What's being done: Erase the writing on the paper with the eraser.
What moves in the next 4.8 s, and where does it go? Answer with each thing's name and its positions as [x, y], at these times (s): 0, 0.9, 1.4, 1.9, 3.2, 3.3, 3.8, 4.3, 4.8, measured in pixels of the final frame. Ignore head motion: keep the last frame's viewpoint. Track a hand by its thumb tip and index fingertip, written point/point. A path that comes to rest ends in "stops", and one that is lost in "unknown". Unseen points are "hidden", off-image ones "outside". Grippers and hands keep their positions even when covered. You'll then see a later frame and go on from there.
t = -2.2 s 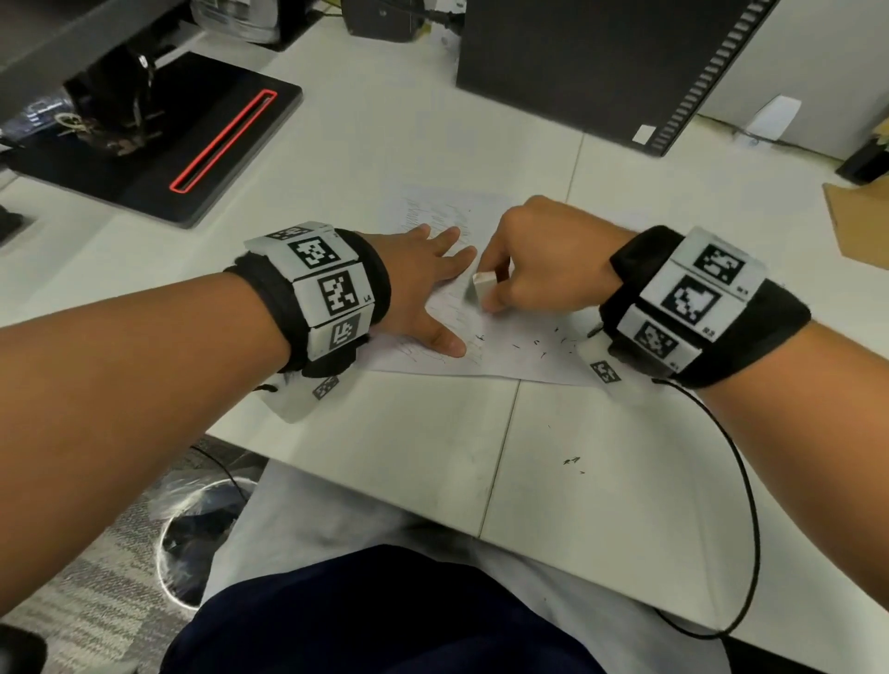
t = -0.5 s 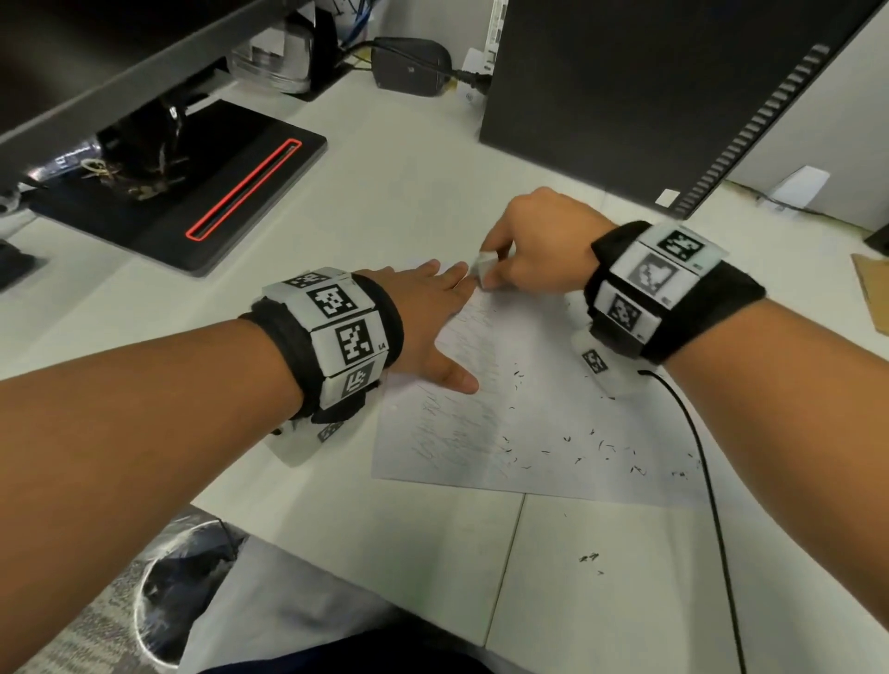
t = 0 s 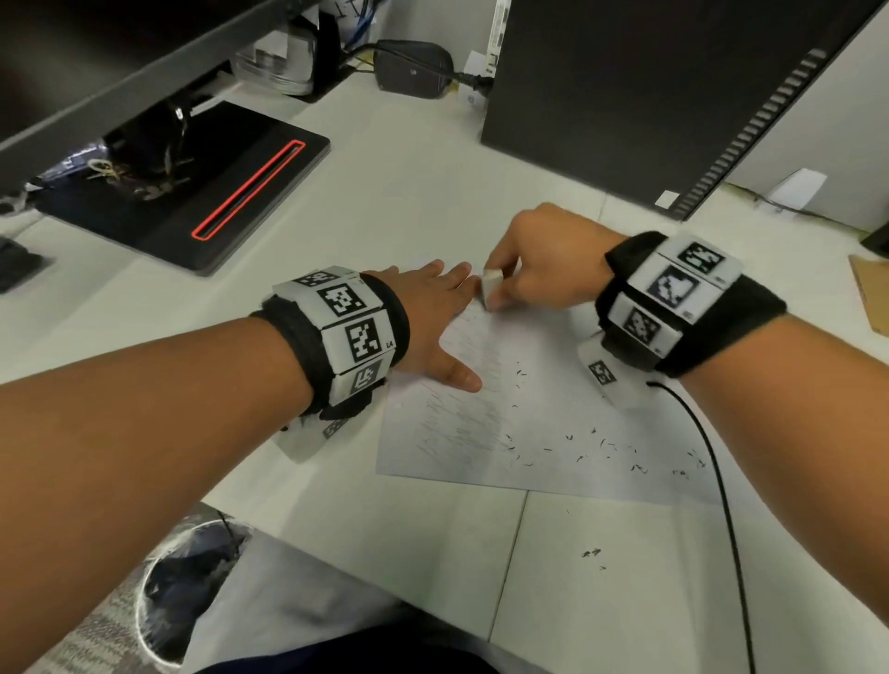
small white eraser: [492, 288] [499, 349] [493, 312] [494, 278] [498, 302] [499, 303] [494, 333] [487, 331] [497, 366]
left hand: [482, 385]/[476, 274] [481, 386]/[476, 274] [481, 384]/[476, 273] [483, 384]/[475, 274] [482, 382]/[473, 272] [484, 384]/[473, 273] [476, 409]/[463, 308] [472, 416]/[471, 306] [470, 415]/[471, 301]
right hand: [484, 299]/[484, 291] [493, 353]/[511, 357] [489, 316]/[508, 322] [486, 292]/[489, 286] [490, 321]/[512, 312] [488, 321]/[511, 317] [500, 338]/[513, 338] [482, 345]/[486, 339] [490, 385]/[506, 381]

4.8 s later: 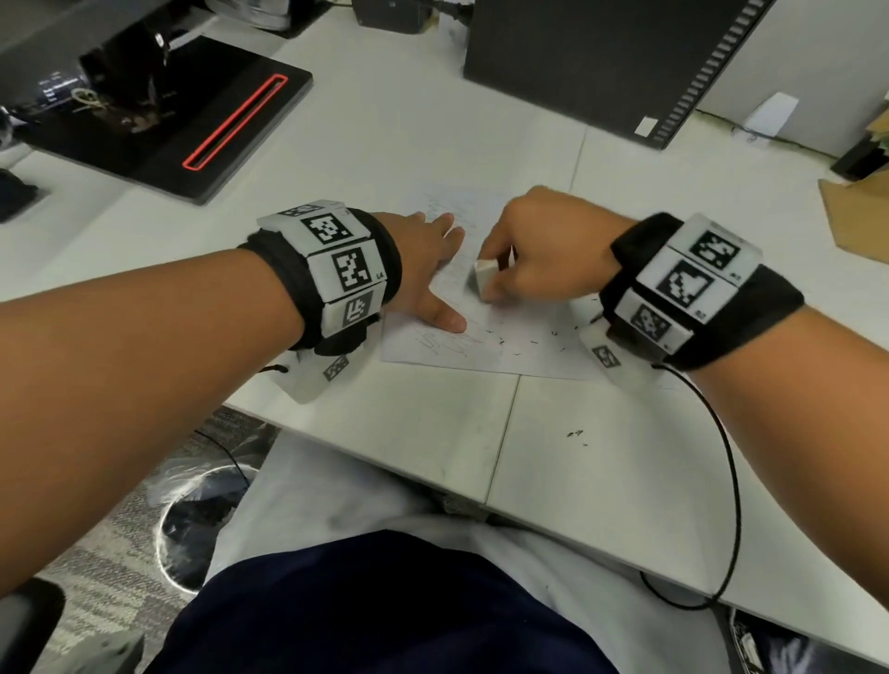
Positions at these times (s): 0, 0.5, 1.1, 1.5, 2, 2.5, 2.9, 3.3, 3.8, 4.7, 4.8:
small white eraser: [486, 277] [493, 295] [496, 285] [509, 314] [490, 219] [468, 209] [464, 186] [482, 252] [490, 281] [469, 194] [468, 207]
white paper sheet with pencil writing: [525, 285] [526, 286] [526, 286] [539, 288] [545, 299] [536, 305] [532, 301] [536, 302] stops
left hand: [462, 325]/[459, 224] [465, 329]/[459, 228] [465, 328]/[460, 225] [469, 325]/[459, 236] [464, 302]/[453, 204] stops
right hand: [480, 294]/[495, 293] [484, 313]/[496, 316] [484, 297]/[497, 301] [500, 327]/[494, 325] [478, 231]/[497, 237] [467, 213]/[484, 223] [459, 201]/[466, 204] [479, 264]/[477, 269] [485, 291]/[482, 294] [459, 210]/[467, 207] [461, 218]/[474, 219]

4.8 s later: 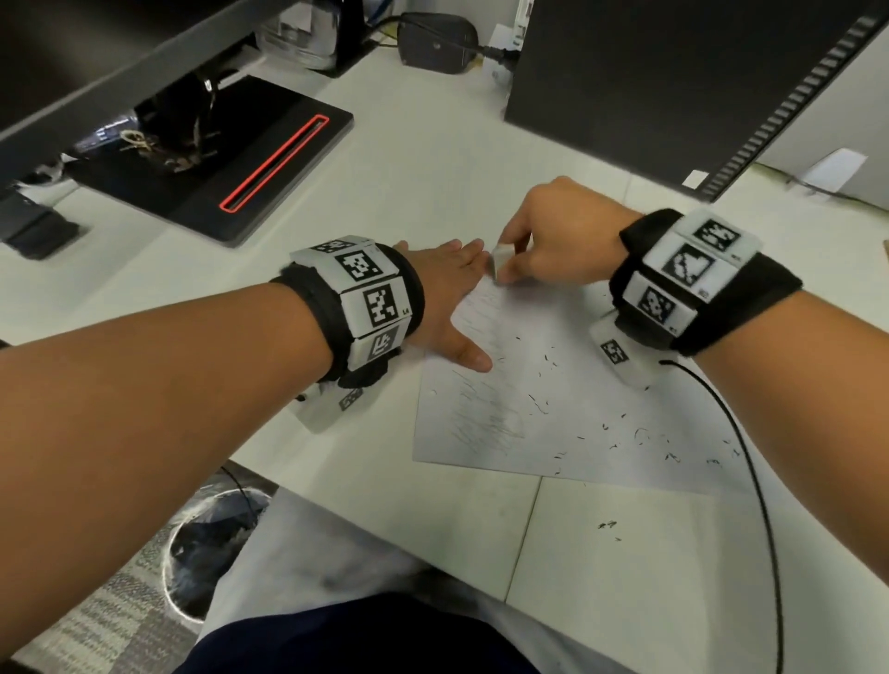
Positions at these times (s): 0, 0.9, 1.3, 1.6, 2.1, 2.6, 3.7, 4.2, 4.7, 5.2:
small white eraser: [503, 261] [508, 349] [510, 273] [511, 277] [504, 373] [501, 360] [519, 407] [518, 394] [531, 277] [502, 261]
left hand: [489, 365]/[485, 250] [488, 366]/[484, 250] [490, 364]/[484, 250] [491, 368]/[489, 268] [474, 414]/[481, 283] [474, 398]/[478, 271] [477, 398]/[480, 270] [480, 398]/[482, 271] [490, 378]/[485, 287] [479, 351]/[473, 244]
right hand: [495, 273]/[508, 273] [502, 352]/[508, 362] [498, 291]/[506, 288] [506, 290]/[525, 290] [505, 376]/[516, 382] [495, 362]/[509, 364] [511, 411]/[523, 411] [512, 400]/[517, 404] [518, 291]/[522, 293] [493, 271]/[501, 274]

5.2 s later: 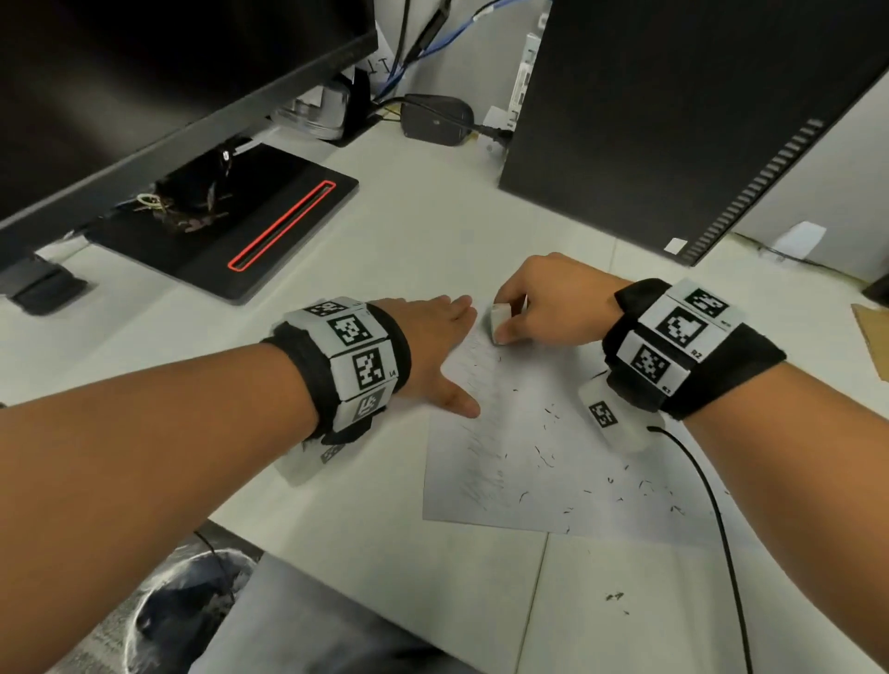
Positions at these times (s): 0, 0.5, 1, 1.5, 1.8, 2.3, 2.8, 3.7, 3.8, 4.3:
small white eraser: [500, 321] [499, 360] [494, 346] [501, 345] [503, 332] [506, 351] [504, 326] [492, 364] [496, 327] [503, 372]
left hand: [480, 410]/[472, 303] [481, 409]/[472, 305] [480, 409]/[473, 305] [478, 410]/[472, 304] [479, 411]/[471, 303] [481, 407]/[469, 314] [474, 437]/[476, 325] stops
right hand: [492, 330]/[499, 333] [493, 371]/[501, 369] [484, 354]/[487, 353] [492, 352]/[494, 352] [493, 350]/[495, 346] [494, 368]/[501, 363] [499, 336]/[516, 339] [485, 383]/[483, 381] [484, 344]/[488, 340] [497, 394]/[498, 393]

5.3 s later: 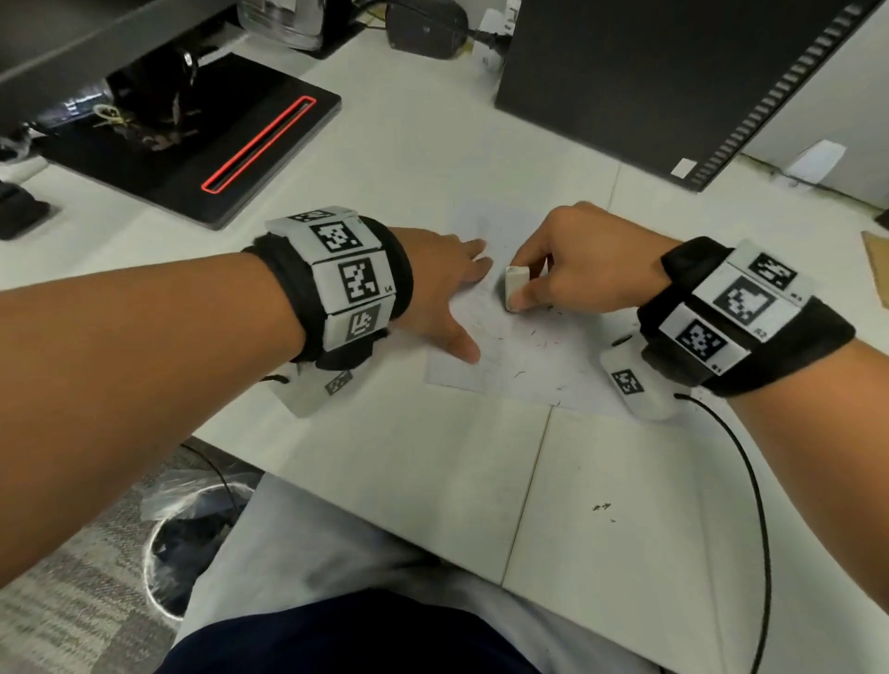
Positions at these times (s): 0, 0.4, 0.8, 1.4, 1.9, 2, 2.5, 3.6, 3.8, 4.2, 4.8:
small white eraser: [515, 286] [503, 347] [499, 343] [502, 360] [507, 363] [509, 367] [497, 295] [496, 244] [494, 241] [487, 296] [488, 269]
white paper sheet with pencil writing: [583, 311] [584, 302] [584, 302] [584, 304] [587, 314] [586, 319] [591, 325] [589, 368] stops
left hand: [477, 347]/[487, 256] [474, 359]/[485, 246] [476, 360]/[485, 248] [475, 359]/[485, 246] [478, 369]/[491, 256] [481, 366]/[492, 262] [473, 292]/[463, 201] [469, 340]/[472, 227] [469, 341]/[490, 235] [468, 346]/[488, 243] [469, 347]/[490, 245]
right hand: [504, 297]/[511, 297] [495, 356]/[509, 366] [489, 346]/[502, 351] [491, 369]/[498, 379] [496, 370]/[500, 381] [500, 377]/[498, 383] [486, 315]/[487, 316] [490, 250]/[500, 254] [488, 246]/[489, 245] [481, 303]/[488, 306] [479, 279]/[481, 281]

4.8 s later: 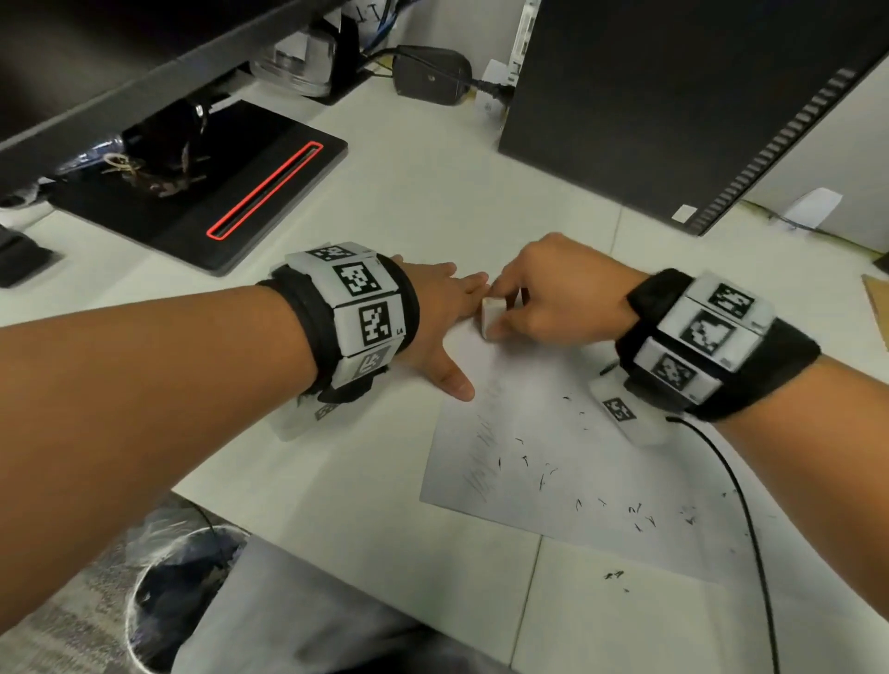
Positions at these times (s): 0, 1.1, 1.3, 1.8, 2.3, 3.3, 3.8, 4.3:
small white eraser: [493, 317] [507, 277] [498, 337] [510, 320] [510, 292] [510, 338] [484, 380] [485, 373]
white paper sheet with pencil writing: [603, 421] [606, 416] [606, 418] [606, 416] [604, 415] [605, 391] [610, 376] [609, 374]
left hand: [474, 397]/[494, 290] [475, 395]/[486, 283] [472, 396]/[487, 284] [474, 398]/[484, 280] [478, 398]/[483, 282] [489, 381]/[493, 297] [486, 417]/[495, 310] [483, 417]/[494, 311]
right hand: [484, 328]/[486, 328] [499, 291]/[504, 295] [496, 342]/[509, 352] [504, 327]/[518, 330] [504, 302]/[521, 312] [499, 351]/[515, 351] [488, 384]/[490, 399] [482, 374]/[494, 387]

